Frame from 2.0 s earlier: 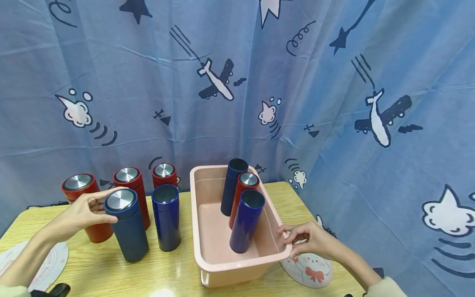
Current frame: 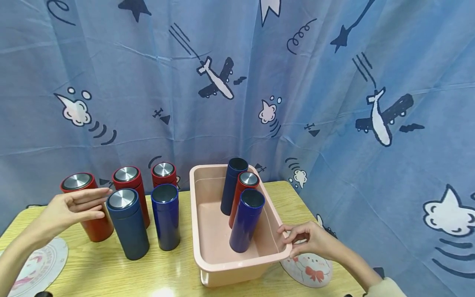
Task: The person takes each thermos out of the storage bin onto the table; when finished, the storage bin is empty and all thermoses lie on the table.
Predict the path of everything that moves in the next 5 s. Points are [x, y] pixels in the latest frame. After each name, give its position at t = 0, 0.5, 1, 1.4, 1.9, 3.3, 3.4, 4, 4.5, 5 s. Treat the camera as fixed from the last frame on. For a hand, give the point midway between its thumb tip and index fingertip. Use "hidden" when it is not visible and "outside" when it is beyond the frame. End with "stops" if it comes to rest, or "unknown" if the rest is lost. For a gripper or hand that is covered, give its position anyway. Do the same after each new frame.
glossy blue thermos with black lid: [246, 220] [246, 220] [246, 220] [246, 220] [246, 220] [246, 222] [246, 221] [245, 224] [240, 227] [235, 222]
left hand: [116, 199] [103, 196] [124, 203] [164, 211] [212, 215] [255, 202] [256, 202] [258, 208] [256, 206] [249, 198]

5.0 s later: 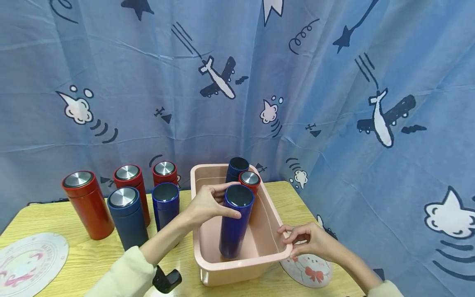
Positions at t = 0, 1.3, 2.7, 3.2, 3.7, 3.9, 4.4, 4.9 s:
glossy blue thermos with black lid: [235, 222] [222, 213] [183, 216] [160, 223] [150, 240] [148, 245] [138, 256] [122, 258]
left hand: [249, 198] [238, 187] [188, 175] [164, 188] [156, 214] [154, 221] [141, 232] [124, 236]

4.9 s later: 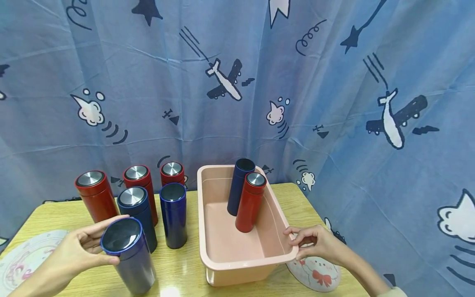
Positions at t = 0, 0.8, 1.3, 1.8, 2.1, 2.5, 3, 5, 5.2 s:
glossy blue thermos with black lid: [131, 256] [100, 254] [89, 249] [87, 242] [86, 238] [91, 235] [91, 234] [93, 229] [93, 229]
left hand: [133, 234] [102, 233] [85, 228] [83, 221] [84, 218] [90, 212] [88, 209] [76, 209] [115, 214]

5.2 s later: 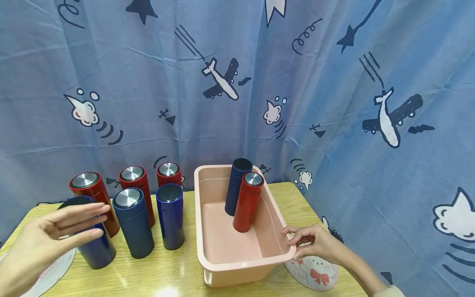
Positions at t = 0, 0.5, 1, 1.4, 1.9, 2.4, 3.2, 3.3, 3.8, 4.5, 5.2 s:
red thermos with silver lid: [248, 202] [248, 202] [248, 202] [248, 202] [248, 202] [248, 203] [250, 204] [251, 205] [248, 207] [249, 206] [238, 213]
left hand: [110, 216] [202, 207] [237, 186] [251, 172] [267, 164] [267, 170] [268, 182] [268, 185] [265, 185] [264, 183] [254, 187]

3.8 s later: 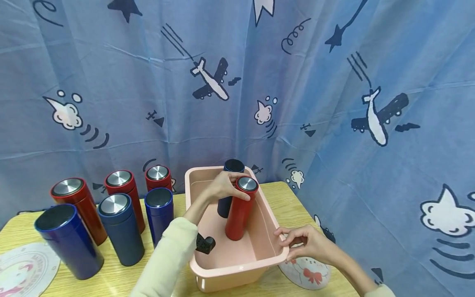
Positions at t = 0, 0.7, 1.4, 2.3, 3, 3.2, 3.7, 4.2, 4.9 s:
red thermos with silver lid: [240, 209] [240, 208] [230, 216] [206, 216] [163, 226] [154, 229] [140, 249] [139, 265] [138, 263]
left hand: [257, 186] [256, 184] [245, 189] [218, 181] [173, 185] [162, 190] [149, 219] [146, 241] [150, 239]

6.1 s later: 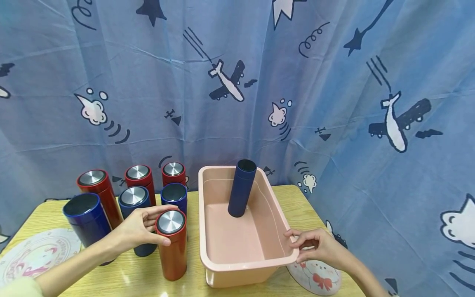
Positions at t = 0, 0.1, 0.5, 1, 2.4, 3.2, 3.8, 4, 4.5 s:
left hand: [183, 222] [184, 222] [183, 223] [183, 222] [147, 214] [194, 205] [263, 186] [286, 187] [296, 169]

